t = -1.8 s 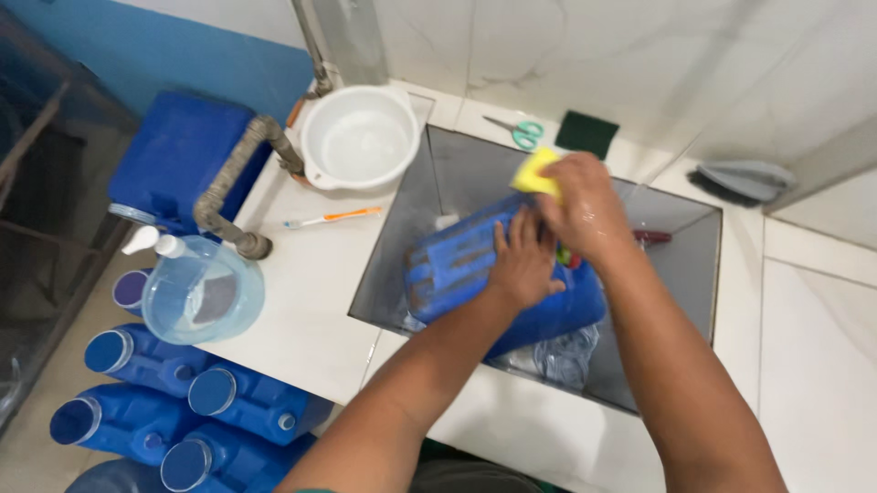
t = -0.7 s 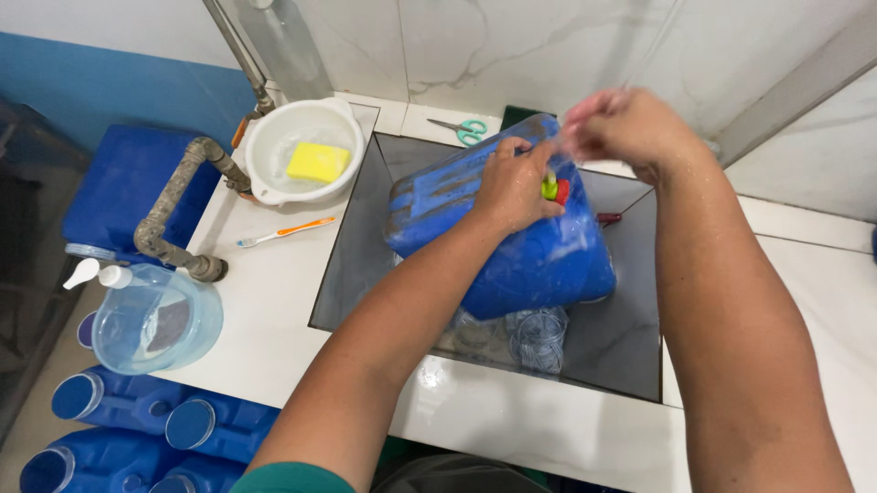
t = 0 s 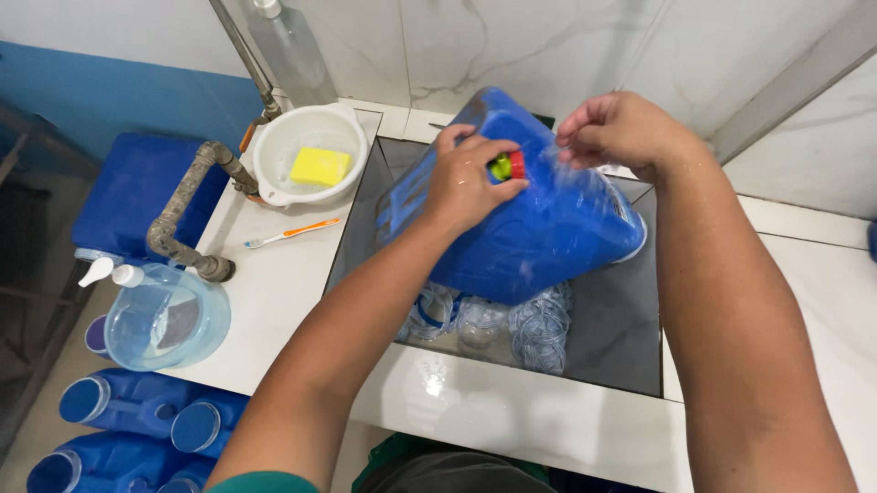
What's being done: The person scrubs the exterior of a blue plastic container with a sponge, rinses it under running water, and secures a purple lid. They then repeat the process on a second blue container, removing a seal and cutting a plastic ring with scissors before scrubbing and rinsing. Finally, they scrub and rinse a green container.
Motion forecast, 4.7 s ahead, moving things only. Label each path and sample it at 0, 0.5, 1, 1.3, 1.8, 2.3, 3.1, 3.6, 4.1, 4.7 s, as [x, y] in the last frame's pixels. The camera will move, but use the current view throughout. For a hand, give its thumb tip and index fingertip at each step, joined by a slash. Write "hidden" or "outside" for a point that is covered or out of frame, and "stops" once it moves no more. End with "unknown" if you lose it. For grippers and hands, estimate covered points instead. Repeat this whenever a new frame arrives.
blue plastic jerrycan with red tap: [514, 212] [480, 243] [505, 252] [542, 239] [515, 236] [491, 227] [536, 222] stops
small blue screw cap: hidden hidden hidden hidden hidden [537, 163] [541, 157] [557, 170] [541, 177] [534, 173]
small printed plastic cap seal: hidden hidden hidden hidden hidden hidden [540, 163] [555, 176] [538, 182] [531, 177]
large white plastic seal ring: hidden [634, 189] [506, 195] [440, 197] [407, 251] [386, 248] [493, 241] stops
left hand: [520, 188]/[511, 148] [376, 226]/[357, 204] [498, 218]/[492, 161] [517, 219]/[512, 159] [511, 206]/[499, 196] [489, 200]/[481, 189] [534, 166]/[529, 137] [543, 161]/[555, 160] [528, 157]/[547, 174] [518, 158]/[534, 168]
right hand: [576, 137]/[564, 134] [660, 172]/[657, 159] [538, 232]/[562, 228] [535, 229]/[554, 210] [543, 160]/[572, 172] [528, 166]/[546, 149] [540, 175]/[546, 154] [550, 190]/[566, 163] [543, 193]/[557, 175] [530, 183]/[548, 185]

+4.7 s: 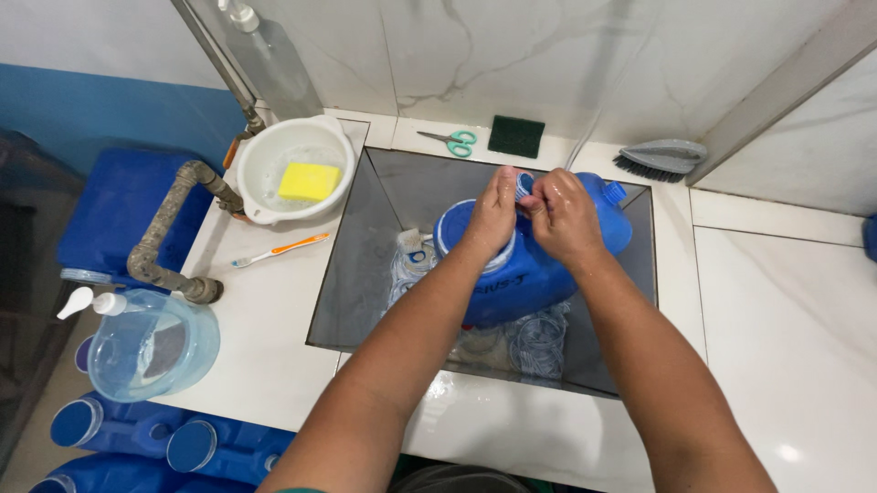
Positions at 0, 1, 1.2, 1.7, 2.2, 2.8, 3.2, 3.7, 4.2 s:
small blue screw cap: [525, 185] [519, 191] [519, 205] [513, 212] [524, 235] [520, 213] [531, 218] stops
small printed plastic cap seal: [522, 189] [519, 190] [519, 204] [513, 212] [524, 235] [521, 210] [532, 216] [531, 217] [527, 223]
left hand: [508, 169]/[525, 177] [526, 204]/[523, 174] [521, 204]/[523, 192] [516, 216]/[514, 199] [527, 237]/[527, 222] [530, 219]/[525, 205] [540, 223]/[545, 208] [535, 219]/[538, 214] [534, 228]/[531, 216]
right hand: [521, 197]/[540, 199] [536, 198]/[541, 196] [536, 209]/[540, 213] [524, 226]/[527, 212] [539, 239]/[547, 236] [539, 235]/[543, 237] [544, 231]/[549, 224] [546, 225]/[550, 228] [540, 226]/[550, 219]

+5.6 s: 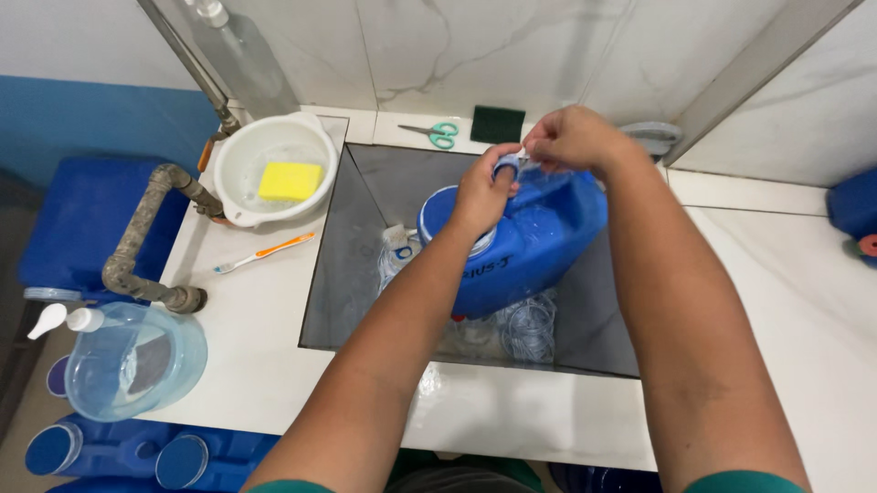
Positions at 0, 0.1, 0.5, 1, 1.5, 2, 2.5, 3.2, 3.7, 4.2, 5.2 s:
blue plastic jerrycan with red tap: [518, 244] [518, 244] [518, 244] [518, 244] [518, 244] [518, 244] [518, 244] [410, 267] [435, 290] stops
small blue screw cap: [507, 167] [514, 164] [536, 170] [529, 178] [530, 182] [526, 196] [490, 198] [386, 286] [389, 188] [475, 172] [482, 172]
scissors with mint green handles: [433, 133] [433, 133] [433, 133] [433, 133] [433, 133] [433, 133] [433, 133] [424, 130] [422, 127] [533, 187] [558, 176]
small printed plastic cap seal: [515, 160] [521, 157] [535, 170] [528, 176] [527, 186] [526, 195] [490, 192] [431, 189] [388, 187] [471, 163] [487, 169]
large white plastic seal ring: [480, 245] [480, 245] [480, 245] [480, 245] [480, 245] [480, 245] [417, 252] [331, 262] [343, 282] stops
left hand: [512, 168]/[519, 149] [518, 166]/[520, 144] [532, 177]/[533, 160] [528, 184]/[523, 165] [539, 195]/[531, 179] [530, 204]/[535, 186] [498, 193]/[502, 187] [398, 300]/[390, 273] [393, 191]/[397, 172] [463, 170]/[489, 143] [493, 199]/[475, 147]
right hand: [532, 150]/[530, 152] [535, 139]/[531, 134] [533, 153]/[546, 138] [530, 194]/[540, 176] [533, 195]/[545, 188] [547, 192]/[545, 193] [504, 237]/[503, 233] [453, 137]/[442, 123] [440, 145]/[440, 120] [542, 220]/[542, 172] [575, 168]/[554, 143]

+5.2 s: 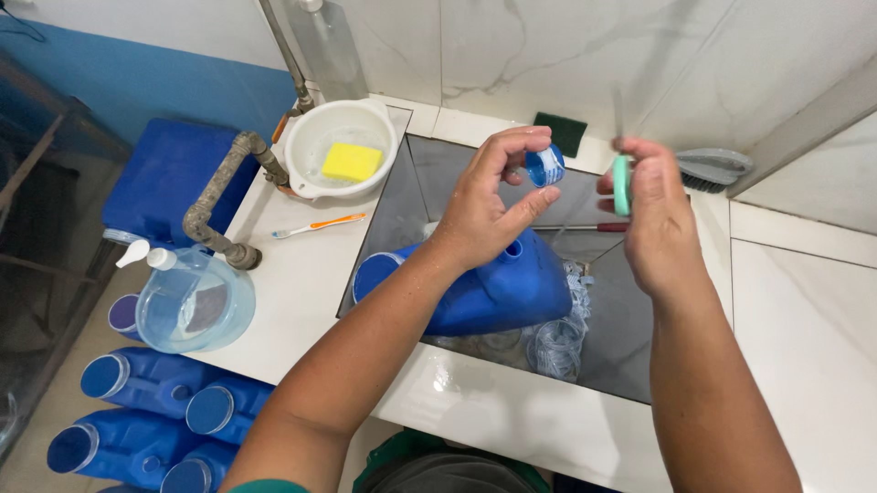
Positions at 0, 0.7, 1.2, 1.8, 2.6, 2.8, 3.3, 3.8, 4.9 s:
blue plastic jerrycan with red tap: [473, 285] [473, 285] [473, 285] [473, 285] [473, 285] [473, 285] [473, 285] [477, 268] [506, 243]
small blue screw cap: [544, 166] [537, 184] [502, 171] [441, 221] [497, 161] [564, 154] [579, 159] [613, 141] [595, 198]
scissors with mint green handles: [622, 178] [595, 185] [529, 225] [472, 132] [498, 127] stops
small printed plastic cap seal: [550, 163] [540, 176] [498, 207] [445, 176] hidden hidden hidden hidden hidden
large white plastic seal ring: [388, 256] [388, 256] [388, 256] [388, 256] [388, 256] [388, 256] [388, 256] [402, 287] [452, 220]
left hand: [551, 194]/[541, 140] [552, 207]/[547, 165] [500, 167]/[503, 157] [437, 217]/[448, 203] [482, 151]/[513, 171] [557, 142]/[586, 169] [566, 141]/[596, 166] [487, 257]/[463, 228] [547, 219]/[530, 190]
right hand: [640, 174]/[621, 147] [555, 184]/[558, 176] [513, 231]/[511, 231] [456, 161]/[459, 162] [596, 145]/[593, 143] [605, 140]/[596, 138] [582, 171]/[578, 139] [586, 154]/[597, 136] [584, 210]/[591, 194]

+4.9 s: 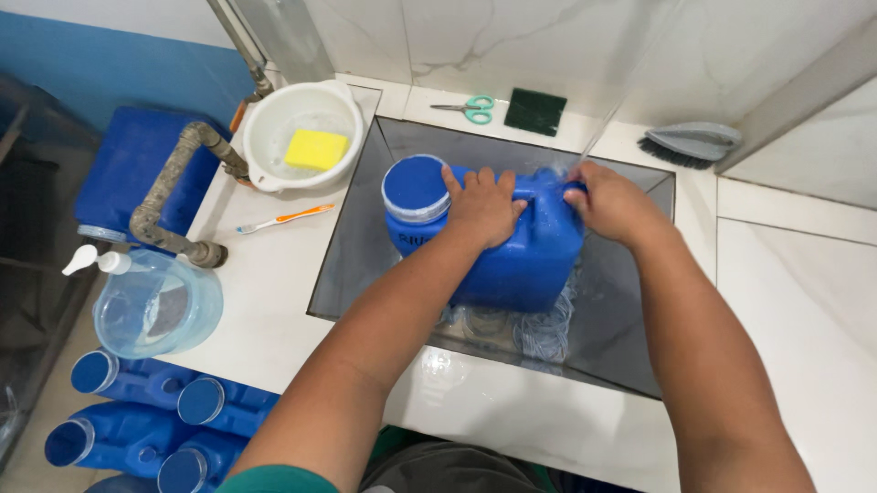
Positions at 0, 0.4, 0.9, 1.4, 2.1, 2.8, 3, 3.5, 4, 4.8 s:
blue plastic jerrycan with red tap: [486, 233] [550, 261] [548, 262] [544, 261] [523, 258] [515, 262] [517, 248] [540, 244] [545, 249] [470, 253]
small blue screw cap: [573, 183] hidden hidden hidden hidden [623, 272] [629, 271] [645, 270] [662, 268] [482, 311]
large white plastic seal ring: [418, 215] [598, 186] [582, 207] [564, 203] [500, 220] [486, 230] [508, 198] [554, 179] [546, 187] [425, 212]
left hand: [523, 208]/[506, 177] [581, 201]/[601, 165] [562, 196]/[565, 185] [541, 205]/[552, 189] [485, 234]/[484, 225] [479, 243]/[461, 239] [498, 210]/[485, 197] [543, 177]/[546, 165] [544, 189]/[539, 184] [471, 246]/[410, 210]
right hand: [561, 197]/[570, 180] [562, 252]/[600, 217] [599, 253]/[617, 240] [592, 251]/[602, 234] [562, 245]/[554, 228] [549, 238]/[541, 228] [543, 238]/[551, 213] [577, 155]/[571, 140] [550, 193]/[559, 187] [481, 146]/[490, 152]

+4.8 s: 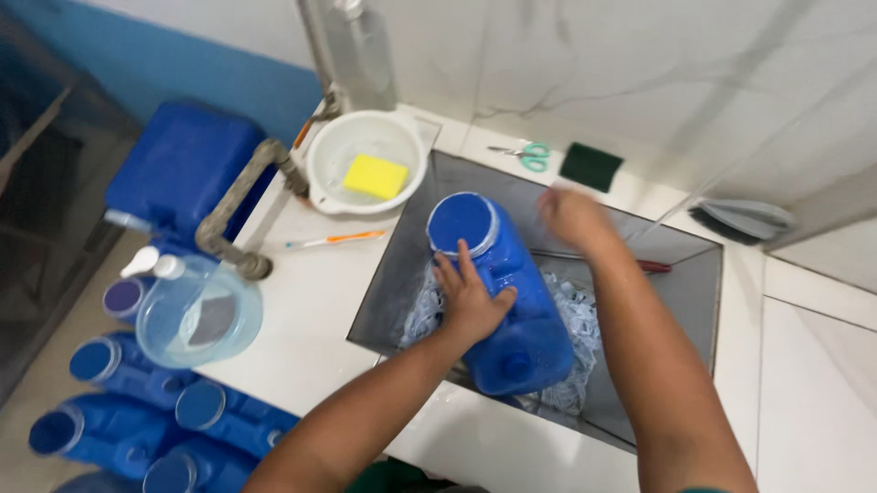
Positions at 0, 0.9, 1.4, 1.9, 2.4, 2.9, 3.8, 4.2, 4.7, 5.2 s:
blue plastic jerrycan with red tap: [504, 299] [507, 281] [549, 301] [559, 317] [559, 327] [548, 333] [515, 295] [514, 274] [518, 283] [523, 301]
small blue screw cap: [517, 366] [447, 346] hidden hidden hidden hidden hidden hidden hidden hidden
scissors with mint green handles: [525, 155] [535, 131] [653, 248] [665, 271] [638, 233] [629, 241] [543, 185] [508, 144] stops
large white plastic seal ring: [467, 252] [519, 240] [614, 310] [630, 337] [618, 365] [593, 348] [534, 337] [558, 290] [558, 260] [626, 212]
left hand: [513, 297]/[456, 250] [495, 297]/[478, 226] [525, 298]/[578, 253] [540, 314]/[594, 274] [534, 326]/[592, 293] [613, 289]/[596, 290] [521, 306]/[502, 255] [510, 281]/[496, 259] [519, 280]/[500, 264] [510, 307]/[498, 282]
right hand: [538, 198]/[544, 204] [541, 147]/[547, 130] [663, 277]/[660, 242] [686, 284]/[666, 263] [634, 258]/[650, 225] [623, 262]/[644, 234] [548, 196]/[561, 182] [527, 143]/[539, 127] [596, 220]/[594, 217] [651, 211]/[662, 202]

